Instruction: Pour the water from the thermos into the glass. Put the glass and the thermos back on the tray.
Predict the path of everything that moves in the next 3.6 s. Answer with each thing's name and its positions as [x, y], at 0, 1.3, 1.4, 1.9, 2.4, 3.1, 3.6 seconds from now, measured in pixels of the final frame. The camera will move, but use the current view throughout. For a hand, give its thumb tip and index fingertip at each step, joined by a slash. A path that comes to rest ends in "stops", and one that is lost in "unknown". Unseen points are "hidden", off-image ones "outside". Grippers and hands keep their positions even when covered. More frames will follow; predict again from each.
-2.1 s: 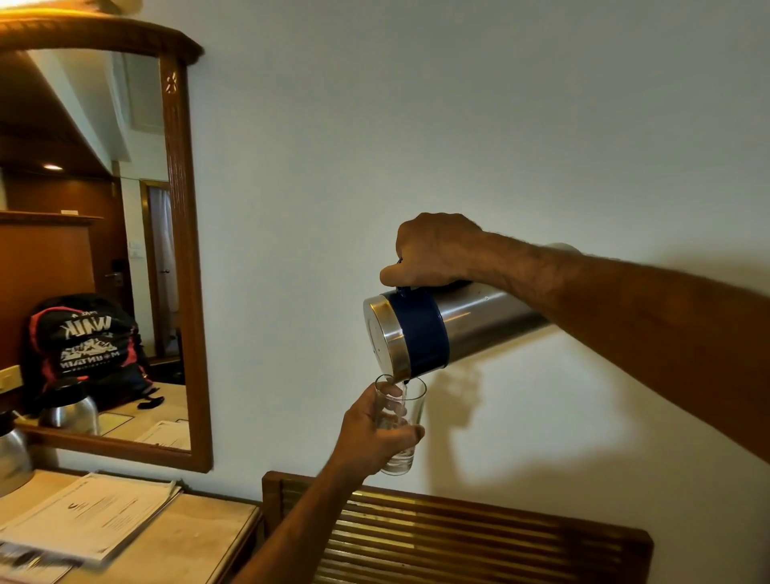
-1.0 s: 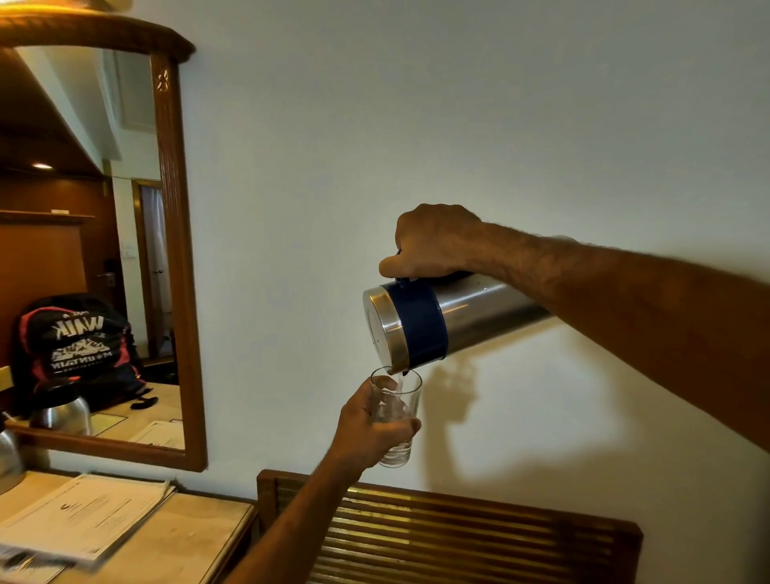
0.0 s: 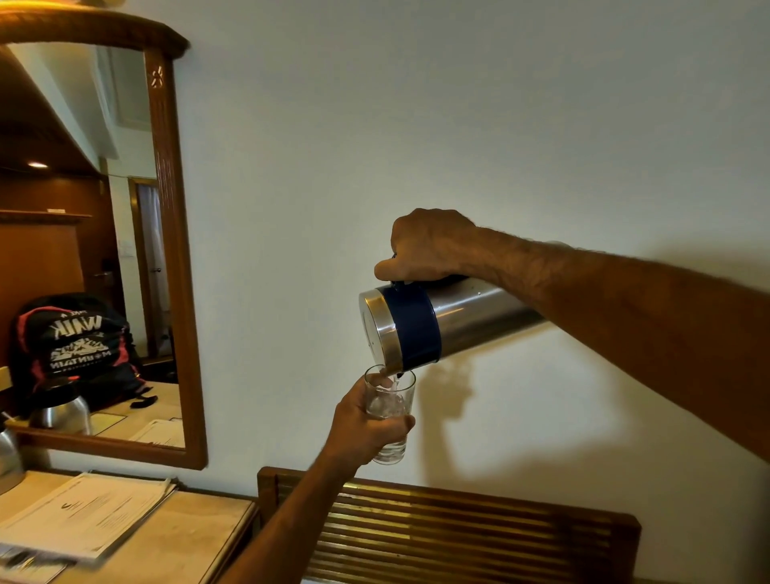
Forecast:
clear drinking glass: [389, 414] [388, 412] [388, 412] [388, 412] [384, 407] [381, 422] outside
steel thermos with blue band: [466, 309] [465, 307] [465, 307] [465, 306] [463, 315] [463, 413] outside
left hand: [413, 420]/[397, 384] [412, 420]/[394, 384] [412, 419]/[394, 383] [411, 420]/[394, 385] [407, 414]/[391, 374] [401, 434]/[389, 400] outside
right hand: [383, 270]/[415, 264] [384, 268]/[416, 261] [384, 268]/[415, 262] [384, 269]/[416, 263] [386, 274]/[416, 273] [476, 337]/[486, 354] [499, 566]/[491, 582]

